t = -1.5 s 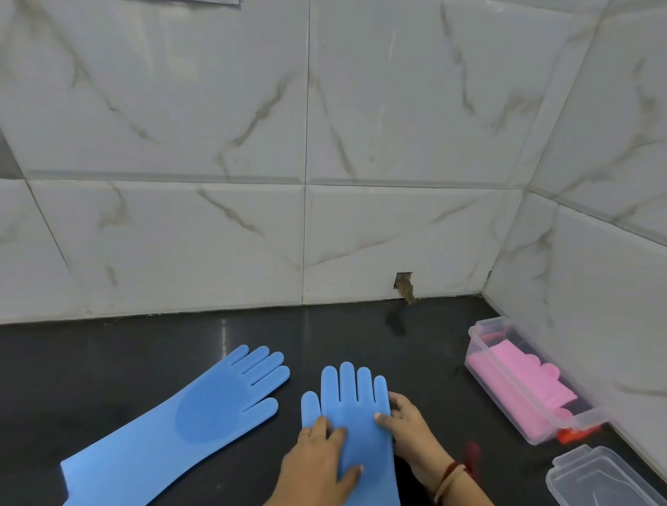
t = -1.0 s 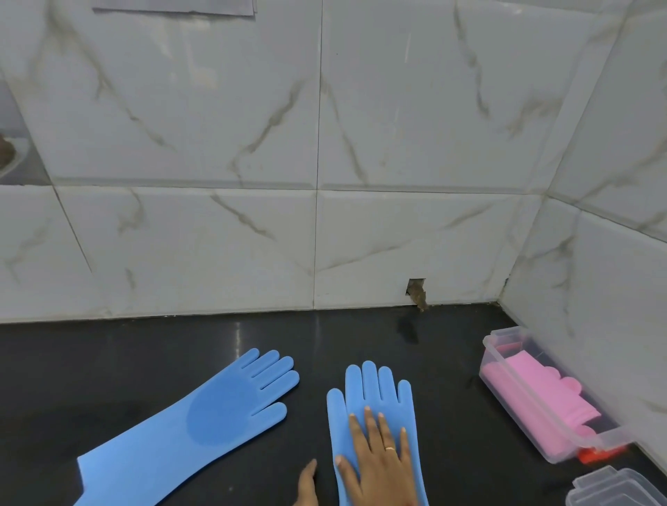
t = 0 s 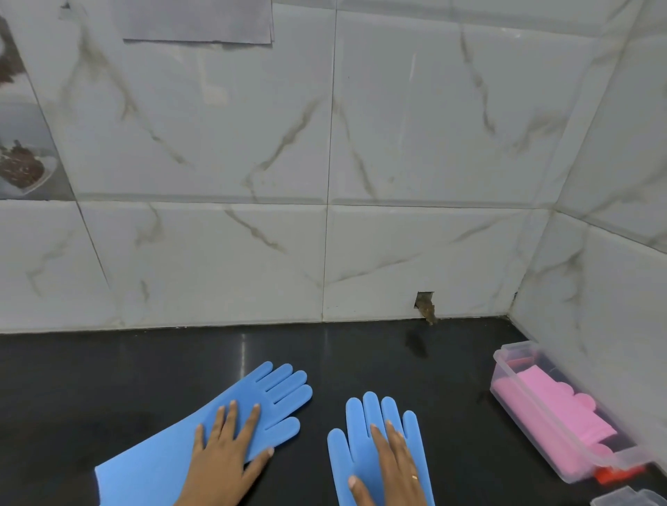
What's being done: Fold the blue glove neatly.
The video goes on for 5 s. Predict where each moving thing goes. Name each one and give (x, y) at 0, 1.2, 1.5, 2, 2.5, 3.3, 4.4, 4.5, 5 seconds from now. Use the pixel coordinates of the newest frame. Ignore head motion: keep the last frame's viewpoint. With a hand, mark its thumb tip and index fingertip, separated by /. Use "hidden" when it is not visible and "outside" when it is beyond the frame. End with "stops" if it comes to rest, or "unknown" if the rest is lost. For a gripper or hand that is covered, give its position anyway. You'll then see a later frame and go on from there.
blue silicone glove: (203, 438) outside outside outside outside outside outside outside outside
blue silicone glove: (377, 459) (383, 424) (383, 424) (383, 424) (383, 424) (383, 424) hidden hidden hidden
left hand: (273, 446)/(249, 398) (353, 463)/(352, 452) (363, 453)/(359, 448) outside/(356, 433) outside/(350, 446) (363, 505)/(363, 453) outside/(383, 465) outside outside
right hand: (343, 463)/(375, 410) outside/(390, 483) outside/(409, 495) outside/(424, 469) outside/(436, 448) (422, 494)/(402, 473) outside/(409, 481) outside outside

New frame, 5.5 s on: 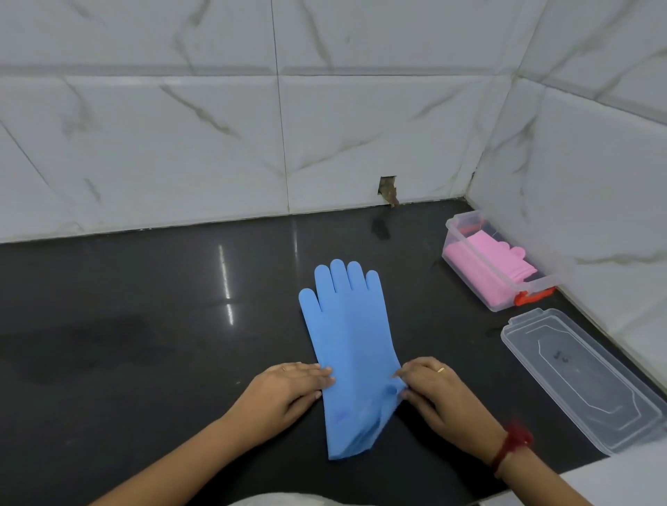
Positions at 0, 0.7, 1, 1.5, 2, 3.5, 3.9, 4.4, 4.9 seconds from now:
blue silicone glove: (354, 360) (346, 327) (345, 331) (347, 320) (350, 322) (324, 316) (325, 318) (329, 318) (335, 316)
left hand: (316, 390)/(335, 378) (321, 343)/(310, 372) (295, 329)/(290, 347) (346, 378)/(343, 323) (331, 358)/(337, 322) (351, 338)/(348, 301) (351, 334)/(340, 298) (366, 359)/(344, 303) (346, 377)/(345, 337)
right hand: (400, 387)/(396, 386) (378, 309)/(382, 318) (383, 330)/(385, 299) (331, 357)/(335, 314) (367, 368)/(366, 317) (357, 301)/(350, 281) (348, 308)/(344, 282) (353, 312)/(359, 280) (354, 333)/(366, 297)

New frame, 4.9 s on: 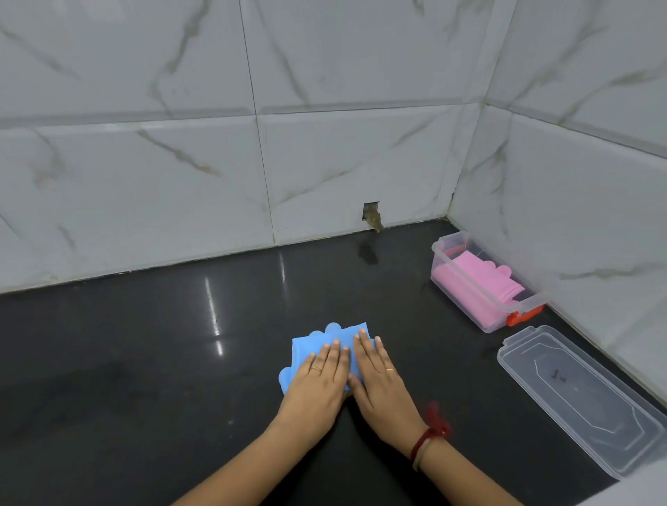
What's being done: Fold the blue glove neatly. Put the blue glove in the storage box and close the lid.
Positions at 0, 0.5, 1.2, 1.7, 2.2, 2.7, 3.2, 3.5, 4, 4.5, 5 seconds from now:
blue silicone glove: (328, 353) (339, 349) (339, 377) (333, 371) (351, 384) (425, 326) (483, 259) (472, 278) (476, 284) (487, 278) (482, 274)
left hand: (344, 418)/(341, 374) (346, 384)/(331, 355) (352, 407)/(347, 365) (264, 362)/(318, 404) (341, 377)/(335, 368) (428, 302)/(426, 297) (491, 230)/(473, 236) (477, 252)/(463, 246) (479, 250)/(475, 237) (486, 255)/(486, 247) (505, 371)/(505, 363)
right hand: (350, 370)/(359, 330) (390, 376)/(385, 370) (351, 362)/(348, 369) (356, 359)/(350, 364) (376, 388)/(361, 378) (457, 305)/(438, 301) (519, 249)/(514, 247) (508, 269)/(506, 268) (502, 259)/(504, 250) (505, 271)/(508, 244) (527, 377)/(532, 353)

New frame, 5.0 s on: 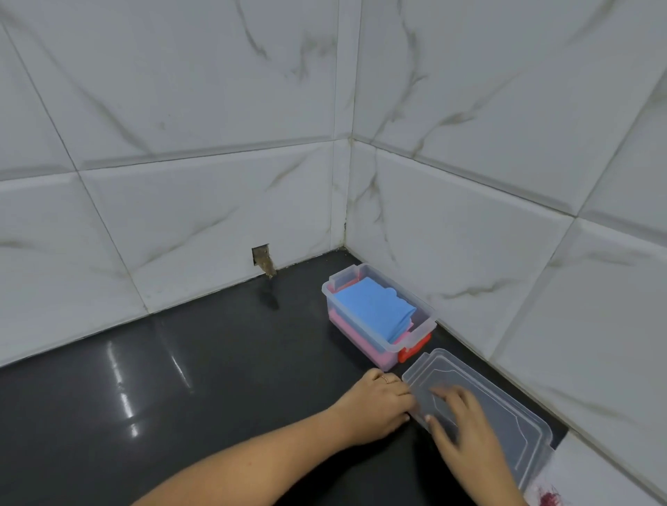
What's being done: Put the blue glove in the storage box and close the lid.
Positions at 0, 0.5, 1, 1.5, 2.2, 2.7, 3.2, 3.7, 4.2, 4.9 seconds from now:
clear plastic lid: (479, 417) (404, 400) (371, 312) (378, 307) (379, 310) (380, 310) (380, 309) (379, 309) (377, 303) (377, 301)
left hand: (406, 413)/(406, 401) (386, 382)/(369, 380) (319, 284)/(317, 288) (327, 278)/(327, 278) (330, 283)/(327, 281) (343, 285)/(334, 294) (340, 285)/(340, 273) (338, 280)/(340, 269) (408, 350)/(388, 317) (416, 331)/(391, 303)
right hand: (424, 418)/(424, 390) (431, 461)/(430, 435) (394, 282)/(396, 284) (404, 276)/(403, 293) (403, 279)/(400, 292) (402, 281)/(398, 293) (403, 281)/(398, 293) (403, 280)/(399, 292) (409, 289)/(421, 309) (434, 316)/(419, 312)

